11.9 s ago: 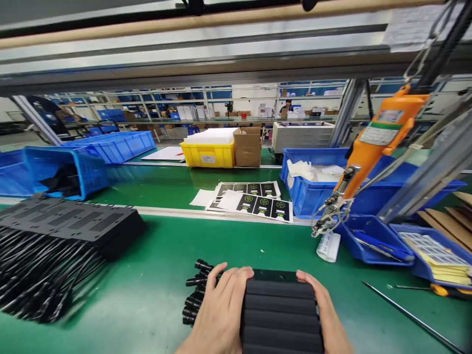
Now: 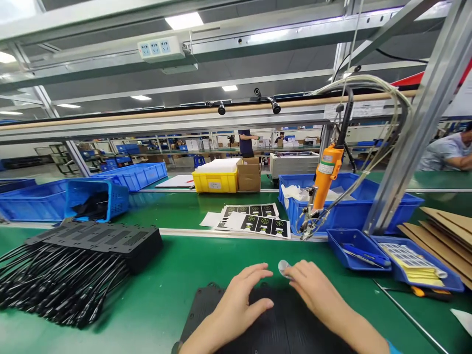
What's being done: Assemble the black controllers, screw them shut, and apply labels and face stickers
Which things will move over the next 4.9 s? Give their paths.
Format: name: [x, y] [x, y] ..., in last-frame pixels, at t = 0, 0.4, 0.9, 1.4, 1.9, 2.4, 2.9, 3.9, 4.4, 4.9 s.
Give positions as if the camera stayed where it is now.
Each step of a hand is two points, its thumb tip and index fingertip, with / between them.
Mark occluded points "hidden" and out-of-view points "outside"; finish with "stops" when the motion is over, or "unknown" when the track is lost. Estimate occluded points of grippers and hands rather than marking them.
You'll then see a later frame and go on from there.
curled white label sheet: [285, 268] [284, 308] [284, 318] [282, 301] [279, 310] [269, 302] [258, 291] stops
small barcode label: hidden hidden hidden hidden hidden hidden [306, 318] [308, 323] [345, 333] outside
left hand: [271, 307]/[274, 278] [275, 299]/[279, 298] [279, 313]/[276, 293] [267, 294]/[268, 286] [273, 300]/[278, 296] [264, 290]/[267, 282] outside outside outside/[316, 351] outside
right hand: [295, 280]/[285, 279] [282, 301]/[282, 300] [286, 301]/[281, 303] [291, 299]/[285, 276] [292, 302]/[286, 273] [301, 301]/[292, 283] [317, 341]/[308, 322] [319, 342]/[308, 321] [349, 329]/[350, 339] [353, 341]/outside

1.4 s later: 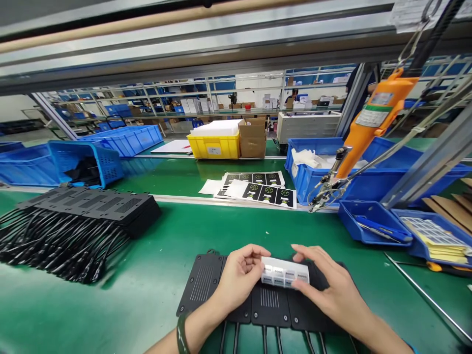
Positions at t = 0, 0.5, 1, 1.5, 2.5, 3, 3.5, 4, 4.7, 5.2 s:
curled white label sheet: [285, 273] [281, 282] [270, 271] [259, 259] [259, 259] [259, 259] [259, 259] [259, 259] [259, 259] [270, 259]
small barcode label: hidden hidden hidden [308, 285] [309, 290] [348, 302] [356, 326] [357, 325] [359, 328] [359, 328]
left hand: [269, 267]/[270, 259] [275, 274]/[281, 271] [266, 262]/[269, 254] outside/[293, 332] outside/[317, 327] outside/[316, 318] outside/[346, 326] outside/[363, 332] outside [265, 264]/[274, 259]
right hand: [296, 274]/[291, 252] [297, 277]/[293, 249] [307, 278]/[299, 260] [318, 309]/[310, 291] [321, 311]/[311, 292] [356, 304]/[353, 309] [357, 312]/[367, 335] [357, 313]/[361, 332] [359, 312]/[358, 312] [295, 292]/[289, 273]

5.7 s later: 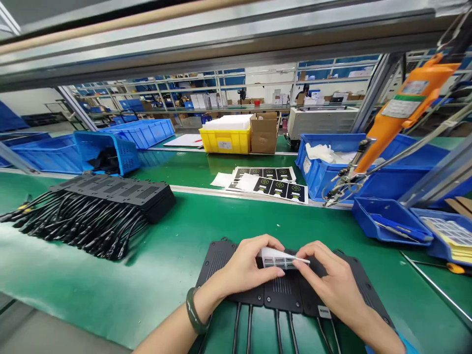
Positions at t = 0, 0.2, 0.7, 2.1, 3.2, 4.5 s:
curled white label sheet: [282, 260] [285, 260] [287, 269] [283, 265] [259, 258] [259, 258]
left hand: [285, 269]/[284, 255] [278, 259]/[284, 252] [280, 258]/[282, 256] [272, 247]/[277, 245] outside/[282, 307] [296, 342]/[275, 290]
right hand: [296, 258]/[299, 263] [301, 258]/[304, 266] [305, 263]/[301, 265] [301, 272]/[297, 262] [289, 290]/[289, 282] [286, 292]/[279, 287]

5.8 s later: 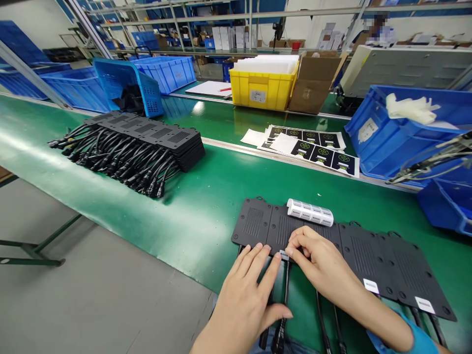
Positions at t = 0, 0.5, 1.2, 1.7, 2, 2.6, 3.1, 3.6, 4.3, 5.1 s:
curled white label sheet: [310, 212] [310, 212] [312, 213] [312, 219] [319, 225] [314, 234] [282, 181] stops
small barcode label: hidden hidden hidden hidden hidden hidden [257, 238] [248, 244] [246, 243] hidden
left hand: [300, 318]/[280, 257] [303, 311]/[285, 260] [296, 218]/[300, 201] [311, 226]/[311, 211] [307, 214]/[307, 205] [319, 233]/[312, 209] [236, 214]/[246, 209] [246, 307]/[239, 243] [249, 325]/[246, 246] [248, 276]/[238, 241]
right hand: [290, 246]/[294, 260] [289, 246]/[293, 257] [317, 219]/[316, 199] [328, 221]/[326, 215] [331, 224]/[331, 218] [333, 229]/[327, 234] [261, 234]/[263, 245] [255, 236]/[254, 248] [254, 236]/[252, 248] [247, 261]/[243, 239]

